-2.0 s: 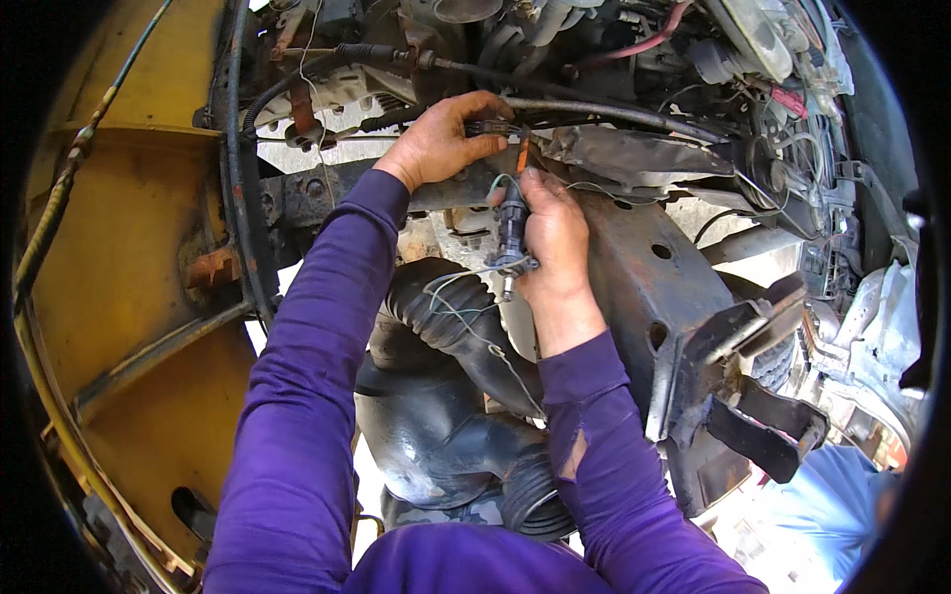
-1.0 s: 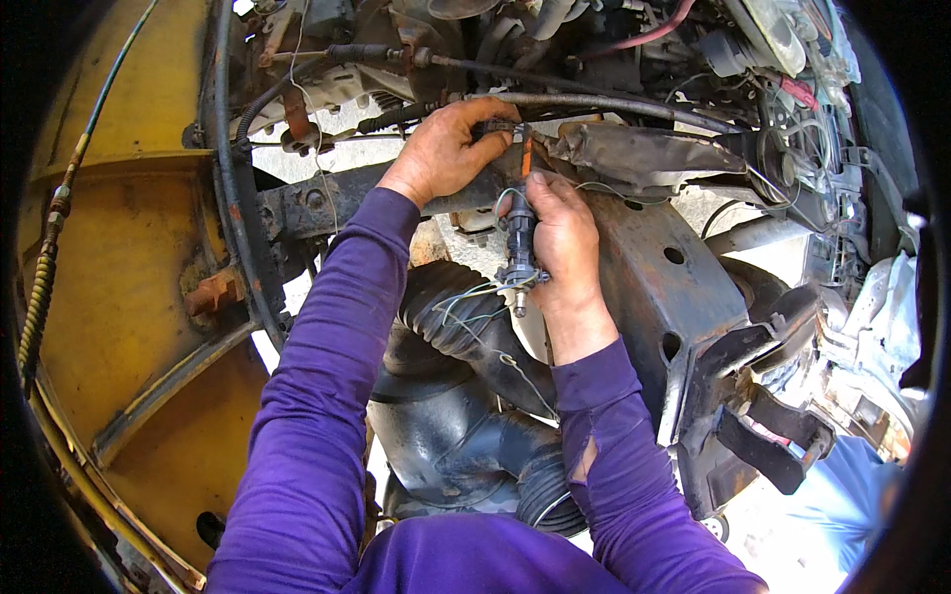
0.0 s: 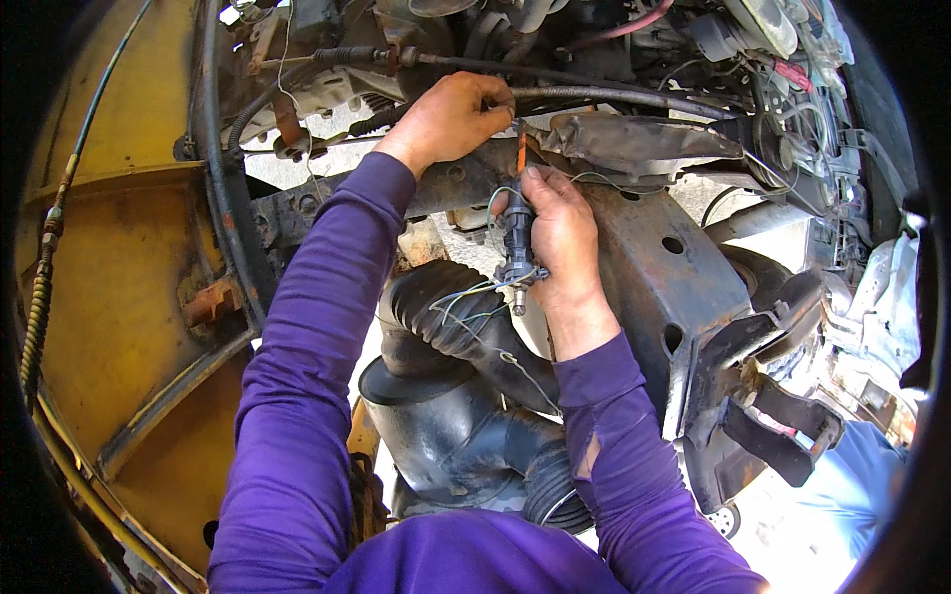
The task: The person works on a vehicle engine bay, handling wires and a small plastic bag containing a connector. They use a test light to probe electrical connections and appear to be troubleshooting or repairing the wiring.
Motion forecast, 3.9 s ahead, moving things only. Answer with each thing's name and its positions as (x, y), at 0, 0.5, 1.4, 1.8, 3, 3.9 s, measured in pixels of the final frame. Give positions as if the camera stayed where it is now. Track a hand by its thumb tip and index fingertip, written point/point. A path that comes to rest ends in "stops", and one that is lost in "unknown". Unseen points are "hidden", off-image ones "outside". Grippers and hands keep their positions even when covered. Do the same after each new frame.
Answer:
test light with orange probe: (519, 223) (523, 220) (539, 217) (518, 219) (513, 249) (542, 214)
right hand: (532, 167)/(514, 172) (538, 165)/(518, 170) (547, 169)/(522, 172) (524, 165)/(511, 163) (508, 157)/(509, 155) (548, 155)/(528, 158)

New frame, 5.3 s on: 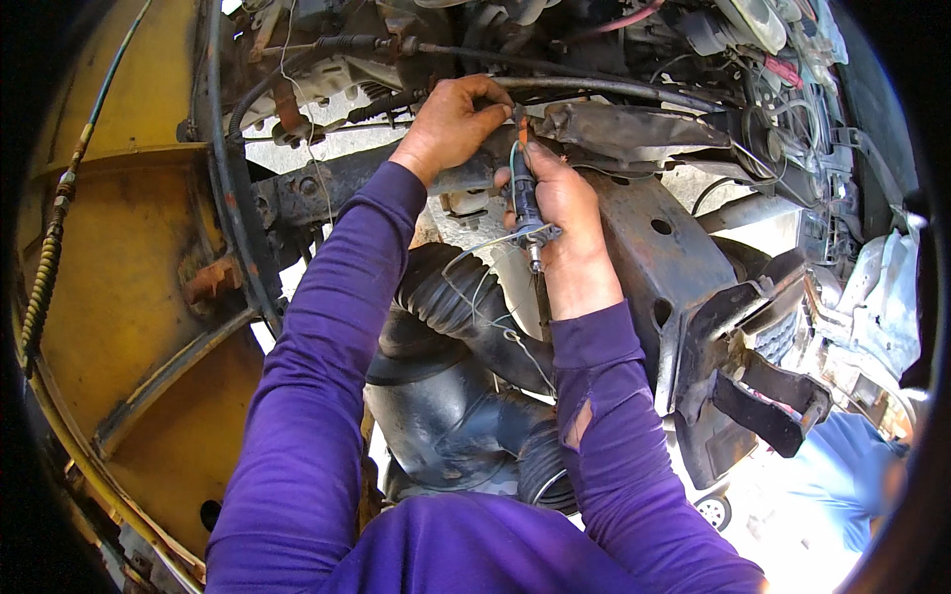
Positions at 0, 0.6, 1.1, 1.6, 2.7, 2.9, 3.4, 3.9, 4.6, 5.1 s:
test light with orange probe: (525, 189) (519, 190) (516, 192) (512, 191) (493, 190) (490, 192) (498, 193) (526, 208) stops
small wiring connector: (516, 111) (513, 114) (512, 114) (510, 114) (480, 113) (477, 114) (483, 111) (498, 114) (496, 105) (490, 108)
left hand: (502, 112)/(503, 106) (502, 113)/(502, 107) (501, 112)/(500, 107) (503, 113)/(502, 108) (461, 93)/(482, 61) (463, 101)/(480, 58) (470, 97)/(477, 59) (475, 96)/(489, 64) (487, 117)/(486, 90) (498, 125)/(502, 91)
right hand: (532, 141)/(510, 146) (528, 143)/(508, 150) (526, 143)/(505, 149) (523, 141)/(502, 152) (506, 146)/(491, 154) (501, 148)/(487, 156) (507, 144)/(487, 152) (538, 147)/(514, 146) (530, 150)/(511, 157) (528, 158)/(509, 162)

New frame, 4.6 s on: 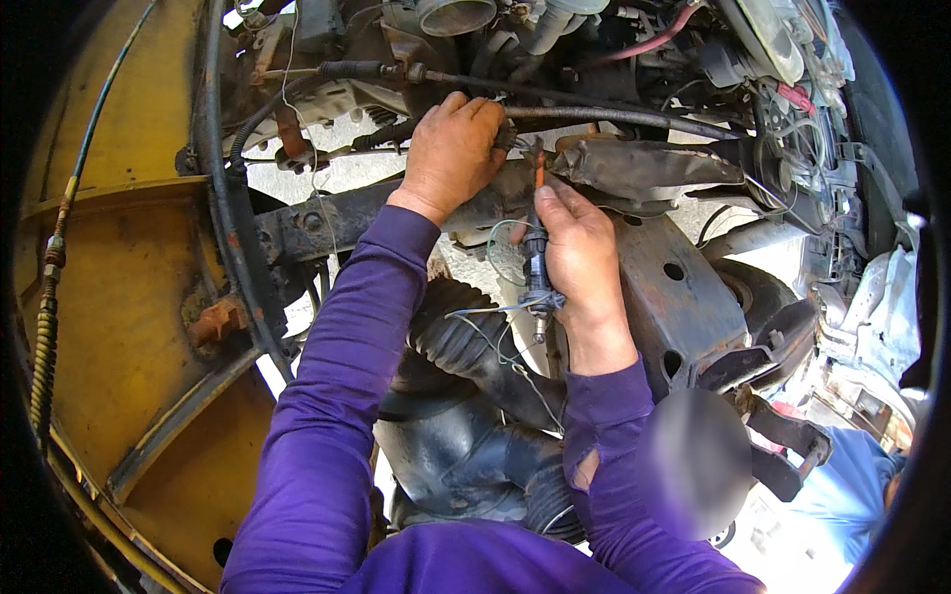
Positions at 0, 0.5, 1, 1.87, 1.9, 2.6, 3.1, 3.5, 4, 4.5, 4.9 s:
test light with orange probe: (535, 247) (535, 251) (537, 250) (517, 182) (518, 182) (533, 250) (530, 249) (527, 245) (518, 238) (522, 244) (518, 246)
left hand: (498, 149)/(497, 121) (510, 158)/(514, 122) (511, 159)/(508, 129) (509, 166)/(507, 134) (509, 164)/(508, 133) (513, 149)/(514, 128) (515, 154)/(512, 137) (511, 154)/(512, 136) stops
right hand: (543, 189)/(523, 194) (541, 196)/(521, 199) (537, 204)/(517, 208) (512, 218)/(526, 182) (512, 217)/(526, 182) (540, 197)/(516, 190) (539, 199)/(516, 192) (532, 193)/(516, 177) (525, 188)/(513, 167) (524, 191)/(511, 170) (526, 190)/(512, 177)

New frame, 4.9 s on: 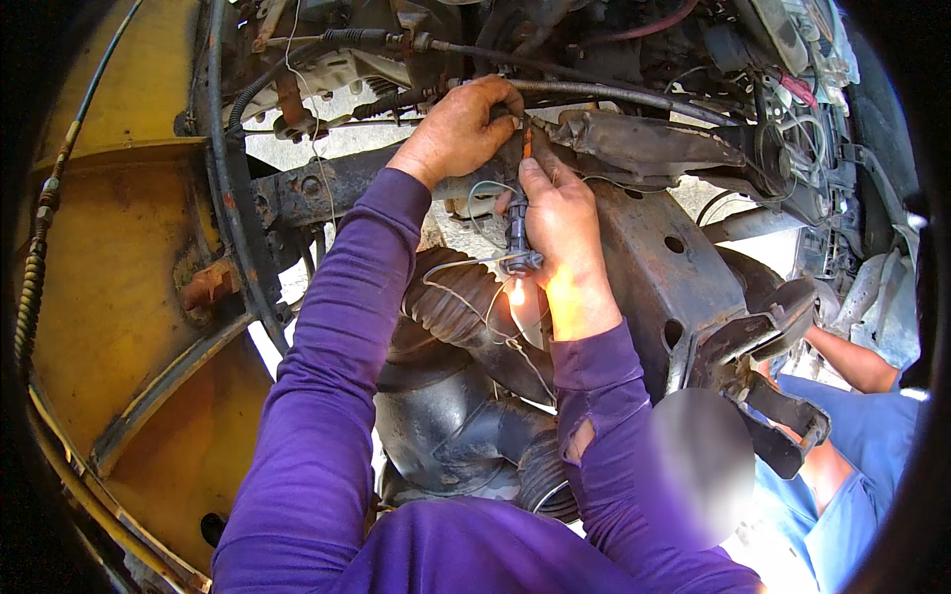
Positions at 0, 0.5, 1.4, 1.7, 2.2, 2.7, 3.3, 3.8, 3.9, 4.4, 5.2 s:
test light with orange probe: (517, 215) (520, 210) (520, 212) (541, 218) (541, 218) (541, 218) (535, 215) (541, 208) (542, 211) (542, 227) (520, 225)
left hand: (508, 124)/(513, 110) (509, 124)/(513, 109) (509, 123)/(513, 108) (505, 130)/(510, 84) (505, 113)/(507, 83) (503, 109)/(502, 82) (502, 110)/(500, 90) (498, 101)/(505, 99) (498, 96)/(505, 92) (511, 102)/(510, 101) (506, 84)/(500, 89)
right hand: (527, 159)/(513, 147) (525, 158)/(511, 143) (524, 156)/(517, 143) (547, 160)/(540, 139) (546, 164)/(536, 143) (543, 171)/(527, 149) (544, 163)/(527, 144) (550, 155)/(529, 141) (548, 159)/(528, 144) (542, 168)/(529, 149) (525, 174)/(526, 144)

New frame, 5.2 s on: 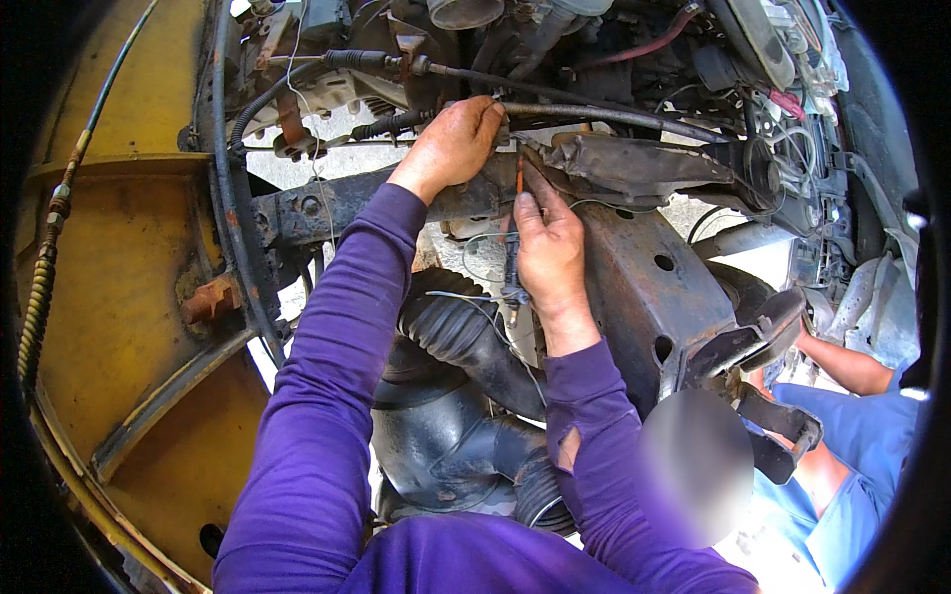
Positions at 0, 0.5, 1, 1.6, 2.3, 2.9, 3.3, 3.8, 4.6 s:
test light with orange probe: (514, 247) (503, 240) (499, 258) (516, 165) (518, 251) (519, 253) (527, 256) (523, 257) (516, 252)
small wiring connector: (502, 134) (501, 134) (501, 137) (497, 131) (514, 143) (518, 143) (520, 146) (512, 140) (513, 141)
left hand: (501, 108)/(494, 112) (502, 108)/(496, 110) (508, 115)/(501, 107) (508, 147)/(509, 124) (505, 155)/(507, 133) (505, 148)/(512, 135) (508, 157)/(513, 134) (509, 153)/(509, 138) (509, 151)/(508, 141)

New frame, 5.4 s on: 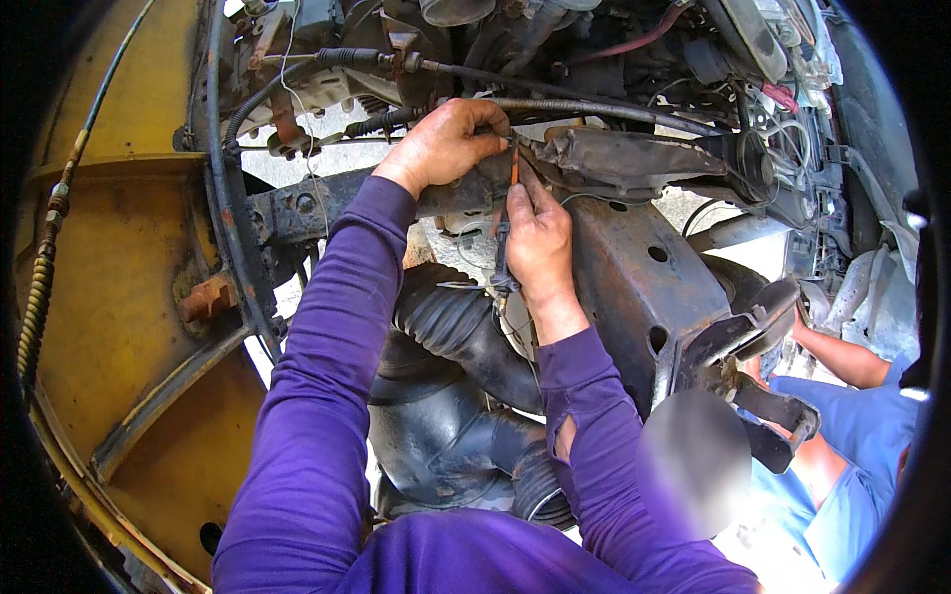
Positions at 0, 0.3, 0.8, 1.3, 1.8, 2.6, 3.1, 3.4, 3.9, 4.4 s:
test light with orange probe: (504, 238) (504, 240) (507, 237) (509, 232) (524, 240) (537, 231) (540, 224) (536, 220) (502, 221) (509, 216)
left hand: (500, 147)/(501, 134) (502, 146)/(501, 133) (502, 146)/(502, 133) (501, 146)/(502, 135) (502, 142)/(502, 123) (497, 148)/(508, 117) (495, 148)/(508, 119) (495, 145)/(507, 117) (498, 133)/(505, 109) (498, 131)/(505, 110)
right hand: (513, 188)/(508, 169) (514, 188)/(503, 170) (515, 184)/(501, 173) (516, 180)/(502, 167) (530, 186)/(524, 164) (543, 180)/(519, 177) (540, 178)/(519, 181) (535, 171)/(513, 175) (516, 176)/(500, 182) (516, 176)/(500, 178)

